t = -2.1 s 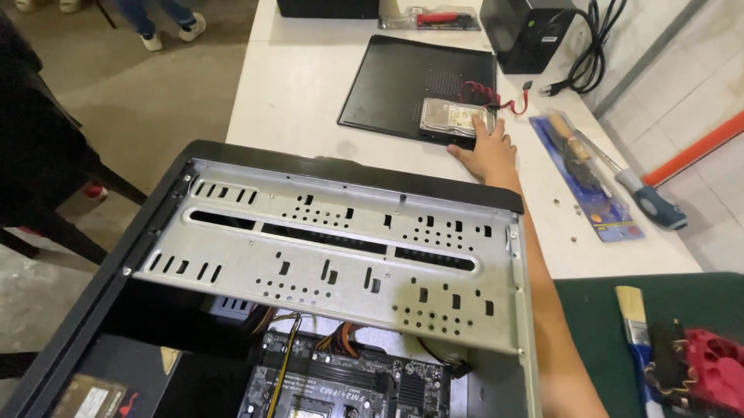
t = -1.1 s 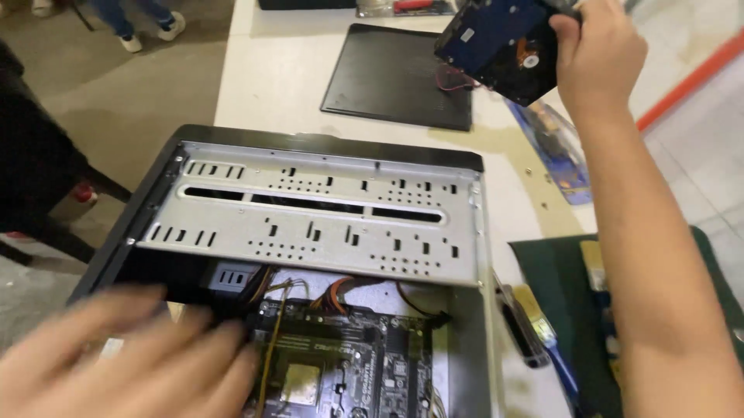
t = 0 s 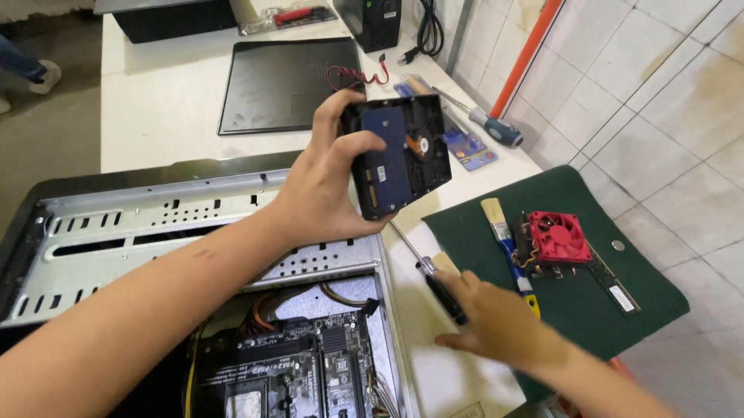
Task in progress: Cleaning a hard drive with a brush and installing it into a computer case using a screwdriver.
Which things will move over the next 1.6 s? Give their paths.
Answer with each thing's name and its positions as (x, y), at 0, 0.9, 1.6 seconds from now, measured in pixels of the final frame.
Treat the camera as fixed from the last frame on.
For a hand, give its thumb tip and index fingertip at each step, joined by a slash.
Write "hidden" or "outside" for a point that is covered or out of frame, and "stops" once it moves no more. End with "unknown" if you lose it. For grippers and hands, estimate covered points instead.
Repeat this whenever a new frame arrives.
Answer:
hard drive with blue circuit board: (398, 154) (404, 181) (400, 185)
paintbrush with blue and yellow handle: (451, 272) (576, 292) (547, 236)
left hand: (395, 208)/(380, 141) (398, 246)/(381, 186) (396, 254)/(373, 192)
right hand: (440, 335)/(440, 275) (691, 319)/(660, 300) (623, 263)/(609, 247)

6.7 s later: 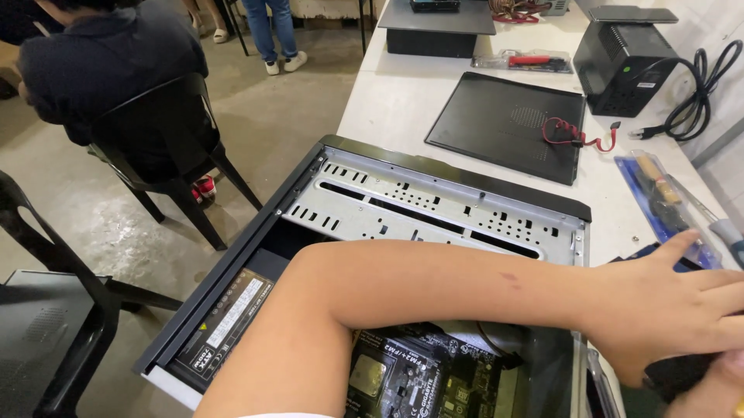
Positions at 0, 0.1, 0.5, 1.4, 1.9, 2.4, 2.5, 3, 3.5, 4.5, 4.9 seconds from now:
hard drive with blue circuit board: (674, 372) (676, 367) (657, 244) (636, 196) (634, 264) (632, 261) (633, 266) (634, 271) (647, 279) (664, 273) (667, 275)
paintbrush with blue and yellow handle: hidden hidden hidden (736, 350) outside outside outside outside outside outside outside
left hand: (647, 369)/outside (653, 362)/outside (675, 297)/(695, 176) (675, 208)/(612, 119) (680, 254)/(682, 165) (676, 249)/(687, 175) (681, 252)/(692, 188) (667, 252)/(691, 201) (673, 268)/(705, 207) (667, 275)/(718, 207) (673, 283)/(718, 209)

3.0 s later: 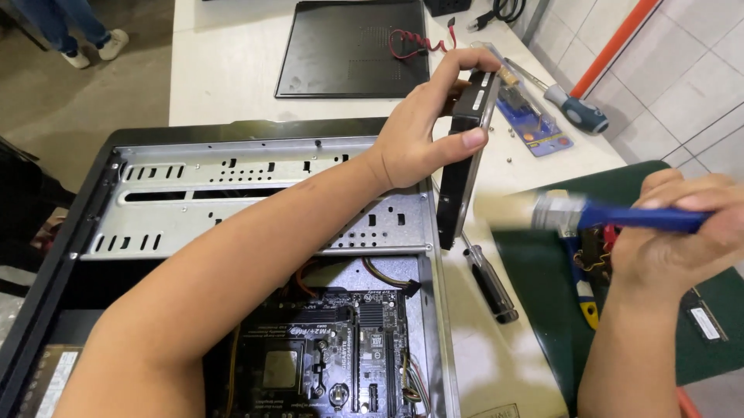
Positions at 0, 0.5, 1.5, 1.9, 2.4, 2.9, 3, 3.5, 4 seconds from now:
hard drive with blue circuit board: (467, 160) (477, 165) (486, 154) (489, 155) (486, 157) (480, 155) (481, 156) (483, 148) (474, 130)
paintbrush with blue and yellow handle: (622, 216) (641, 177) (633, 172) (620, 176) (589, 151) (590, 153) (592, 153) (579, 154) (555, 169)
left hand: (481, 132)/(496, 70) (487, 147)/(506, 72) (482, 156)/(516, 69) (490, 162)/(516, 71) (492, 166)/(520, 73) (494, 169)/(511, 72) (495, 169)/(511, 73) (504, 160)/(516, 68) (501, 141)/(489, 53)
right hand: (728, 215)/(681, 201) (734, 198)/(692, 185) (721, 166)/(673, 166) (695, 154)/(666, 163) (665, 143)/(619, 152) (650, 145)/(621, 142) (645, 145)/(621, 141) (608, 148)/(606, 142) (597, 146)/(588, 143)

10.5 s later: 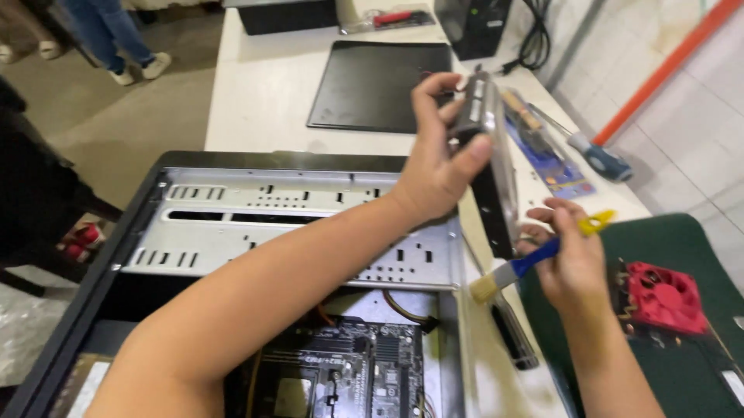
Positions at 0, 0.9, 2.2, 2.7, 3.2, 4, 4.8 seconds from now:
hard drive with blue circuit board: (488, 163) (496, 181) (575, 204) (583, 177) (565, 169) (547, 178) (532, 196)
paintbrush with blue and yellow handle: (538, 255) (479, 270) stops
left hand: (488, 141)/(464, 87) (496, 150)/(478, 94) (548, 182)/(541, 105) (508, 148)/(531, 107) (513, 142)/(511, 95) (516, 139)/(505, 98) (552, 172)/(506, 94)
right hand: (562, 207)/(555, 203) (505, 288)/(539, 182) (646, 284)/(582, 216) (653, 237)/(553, 209) (648, 236)/(545, 199) (618, 268)/(522, 211) (557, 310)/(511, 217)

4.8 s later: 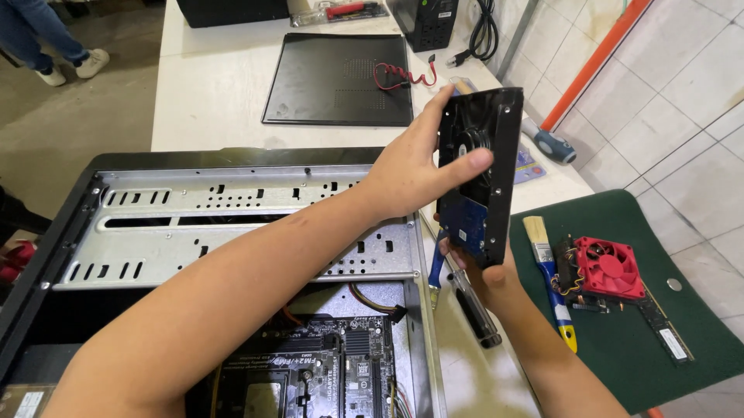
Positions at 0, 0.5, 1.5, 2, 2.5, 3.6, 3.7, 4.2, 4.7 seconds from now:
hard drive with blue circuit board: (479, 180) (483, 175) (324, 364) (340, 359) (336, 340) (344, 310) (344, 308) (353, 333) (358, 326)
left hand: (492, 154)/(449, 81) (508, 185)/(464, 75) (322, 391)/(300, 283) (337, 397)/(351, 335) (326, 293)/(321, 286) (334, 289)/(322, 282) (341, 297)/(324, 281) (342, 298)/(304, 284) (340, 289)/(344, 278)
right hand: (508, 287)/(463, 202) (475, 285)/(487, 217) outside (351, 397)/(337, 397) (366, 411)/(324, 413) (333, 366)/(353, 358) (338, 366)/(358, 363) outside/(432, 392) (431, 405)/(445, 385)

